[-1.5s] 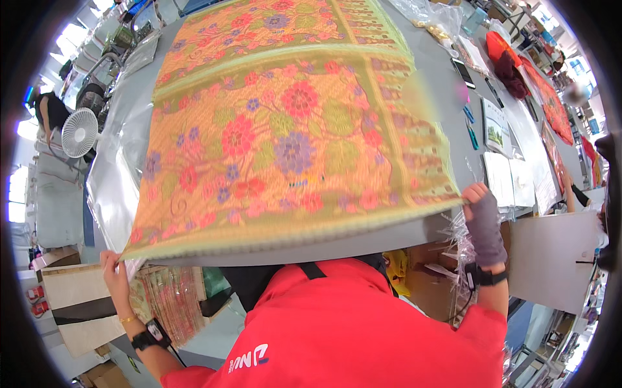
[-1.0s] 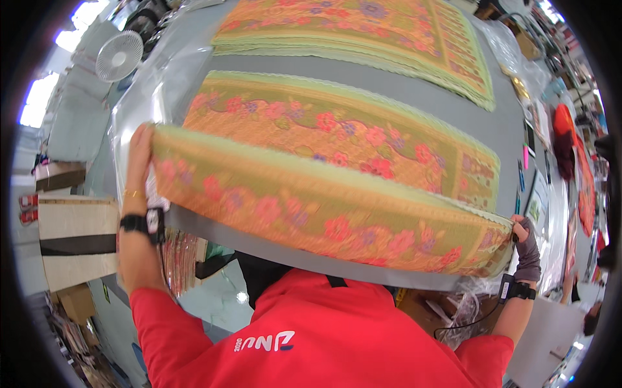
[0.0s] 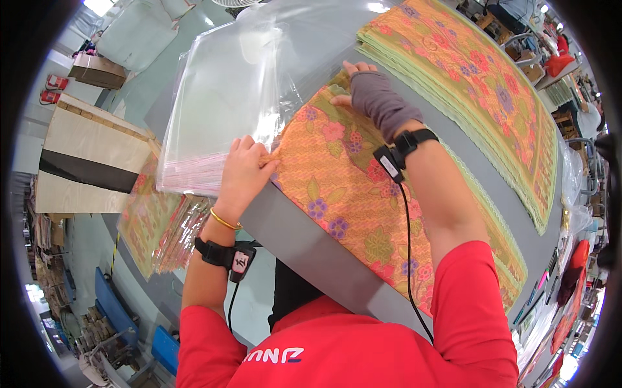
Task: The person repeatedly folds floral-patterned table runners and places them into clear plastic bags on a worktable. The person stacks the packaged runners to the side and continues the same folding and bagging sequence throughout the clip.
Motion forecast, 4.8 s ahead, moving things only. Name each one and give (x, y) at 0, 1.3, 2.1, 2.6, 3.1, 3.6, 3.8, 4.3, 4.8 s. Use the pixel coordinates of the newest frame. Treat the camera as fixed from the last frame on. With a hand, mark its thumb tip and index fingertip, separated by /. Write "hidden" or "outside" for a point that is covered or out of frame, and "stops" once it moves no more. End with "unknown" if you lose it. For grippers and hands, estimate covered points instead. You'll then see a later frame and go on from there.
orange and green floral table runner: (384, 209) (417, 228) (376, 198) (367, 213) (397, 308) (414, 249) (414, 248) (419, 267) (416, 270)
left hand: (272, 162)/(260, 158) (403, 281)/(405, 265) (278, 161)/(274, 147) (324, 286)/(331, 273) (328, 265)/(328, 250) (399, 217)/(408, 194) (393, 235)/(409, 212) (372, 257)/(364, 247) (218, 135)/(219, 132)
right hand: (338, 89)/(343, 67) (481, 197)/(477, 192) (445, 110)/(439, 93) (432, 242)/(432, 226) (457, 319)/(453, 308) (456, 259)/(467, 243) (442, 273)/(457, 247) (379, 256)/(382, 228) (394, 247)/(393, 237)

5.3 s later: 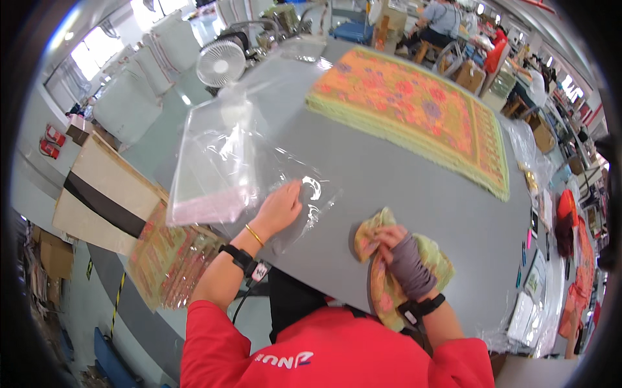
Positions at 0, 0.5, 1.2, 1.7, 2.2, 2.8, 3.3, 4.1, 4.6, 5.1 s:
orange and green floral table runner: (400, 267) (407, 275) (345, 214) (333, 194) (336, 198) (337, 196) (350, 201) (352, 210) (350, 215) (345, 211)
clear plastic bag: (272, 184) (357, 212) (340, 215) (343, 210) (342, 211) (346, 216) (360, 223) (356, 232) (353, 226) (345, 211)
left hand: (298, 199)/(302, 184) (386, 293)/(390, 275) (362, 314)/(388, 309) (364, 318)/(386, 311) (308, 165)/(310, 148) (319, 185)/(324, 161) (353, 261)/(370, 237) (337, 276)/(359, 249) (308, 292)/(311, 287) (305, 263)/(303, 262)
right hand: (382, 245)/(375, 237) (368, 267)/(366, 249) (328, 240)/(335, 199) (304, 213)/(312, 180) (315, 160)/(328, 142) (367, 253)/(391, 220) (377, 305)/(369, 298) (511, 330)/(512, 322) (417, 252)/(414, 250) (402, 239)/(401, 222)

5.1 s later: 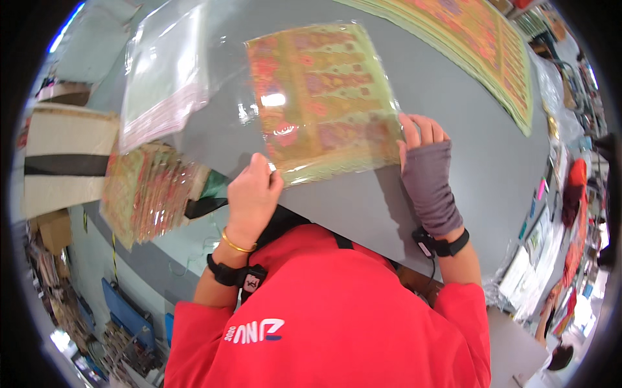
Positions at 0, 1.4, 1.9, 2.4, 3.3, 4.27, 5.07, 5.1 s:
orange and green floral table runner: (321, 102) (119, 192) (130, 180) (121, 187) stops
orange and green floral table runner: (466, 34) (466, 34) (466, 34) (466, 34) outside (393, 93) (370, 124) (371, 123)
clear plastic bag: (321, 102) (119, 192) (130, 180) (121, 187) stops
left hand: (273, 170)/(270, 169) (105, 223)/(109, 221) (109, 202)/(101, 199) (171, 112)/(168, 103) outside (164, 107)/(166, 101) (268, 11)/(262, 15) (267, 10)/(261, 13)
right hand: (400, 145)/(400, 123) (127, 150)/(130, 148) (272, 127)/(275, 85) (284, 105)/(288, 75) (378, 44)/(394, 20) (500, 267)/(505, 265) (525, 194)/(521, 196) (525, 191)/(523, 192)

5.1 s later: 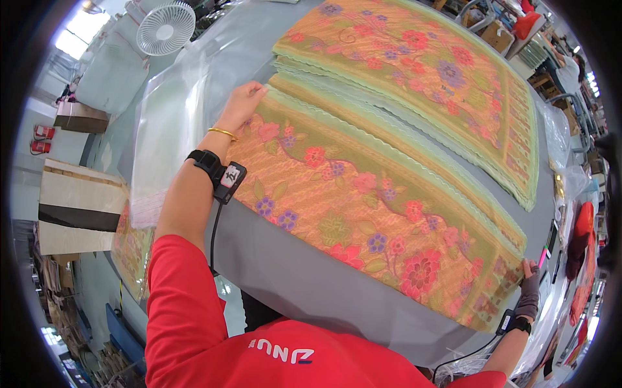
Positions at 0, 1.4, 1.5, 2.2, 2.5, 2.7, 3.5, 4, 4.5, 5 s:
orange and green floral table runner: (371, 204) (338, 190) (346, 182) (334, 204) (296, 182) (296, 183) (331, 278) (360, 230) (359, 238) (382, 248)
left hand: (264, 91)/(259, 93) (295, 256)/(297, 253) (327, 274)/(336, 266) (236, 203)/(225, 201) (178, 184)/(172, 186) (217, 248)/(210, 247) (238, 298)/(240, 287) (321, 208)/(320, 179) (299, 280)/(299, 266) (204, 206)/(203, 201)
right hand: (526, 260)/(524, 260) (392, 121)/(382, 114) (412, 145)/(402, 140) (289, 90)/(288, 87) (332, 71)/(329, 70) (371, 110)/(367, 108) (404, 328)/(402, 322) (442, 242)/(455, 224) (371, 253)/(370, 211) (333, 257)/(326, 244)

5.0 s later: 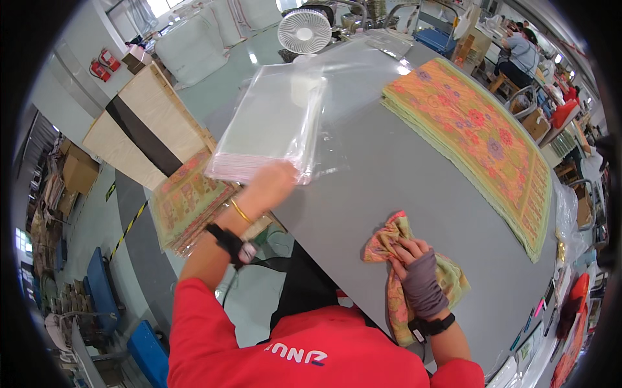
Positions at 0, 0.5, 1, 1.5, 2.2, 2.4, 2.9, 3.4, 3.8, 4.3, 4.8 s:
orange and green floral table runner: (413, 276) (410, 278) (407, 278) (407, 279) (433, 301) (428, 308) (419, 260) (393, 219) (387, 197) (385, 201) (390, 204)
clear plastic bag: hidden (279, 126) (279, 124) (278, 124) (365, 182) (379, 208) (395, 215) (391, 219) (392, 216) (387, 225) (390, 227)
left hand: (293, 186)/(293, 182) (258, 163)/(260, 160) (264, 163)/(271, 153) (265, 150)/(269, 142) (380, 212)/(390, 199) (412, 256)/(424, 240) (384, 328)/(412, 308) (378, 324)/(405, 335) (376, 334)/(399, 338) (374, 182)/(385, 161) (393, 227)/(408, 202)
right hand: (393, 259)/(393, 246) (388, 258)/(390, 247) (385, 256)/(388, 245) (385, 254)/(388, 244) (422, 278)/(430, 268) (404, 278)/(410, 266) (394, 234)/(402, 218) (368, 228)/(392, 196) (358, 196)/(381, 171) (386, 205)/(409, 184) (396, 253)/(422, 223)

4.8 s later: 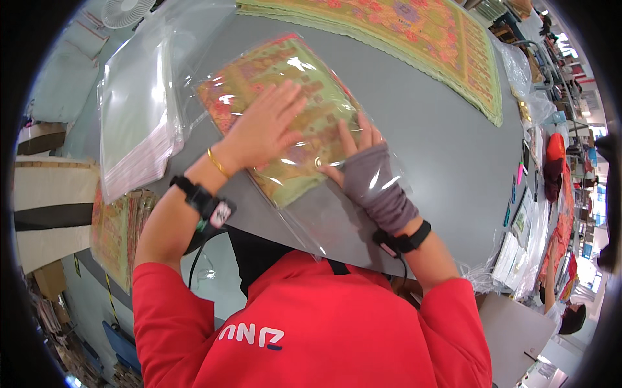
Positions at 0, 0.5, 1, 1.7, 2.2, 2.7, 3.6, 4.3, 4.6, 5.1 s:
orange and green floral table runner: (287, 116) (287, 127) (278, 114) (295, 118) (296, 117) (302, 119) (295, 131) (305, 175) (194, 222) (120, 227)
clear plastic bag: (301, 141) (298, 142) (295, 144) (308, 146) (312, 149) (312, 152) (295, 131) (305, 175) (194, 222) (120, 227)
left hand: (302, 140)/(308, 104) (336, 261)/(344, 241) (300, 146)/(303, 139) (308, 128)/(324, 97) (323, 188)/(343, 156) (313, 194)/(334, 163) (249, 201)/(244, 206) (261, 230)/(265, 226) (157, 259)/(153, 251) (108, 259)/(113, 261)
right hand: (322, 167)/(337, 120) (301, 143)/(303, 113) (257, 93)/(267, 62) (331, 189)/(347, 139) (337, 252)/(330, 250) (421, 261)/(420, 260) (384, 167)/(386, 165) (368, 116)/(375, 97) (261, 149)/(257, 141) (126, 198)/(127, 188)

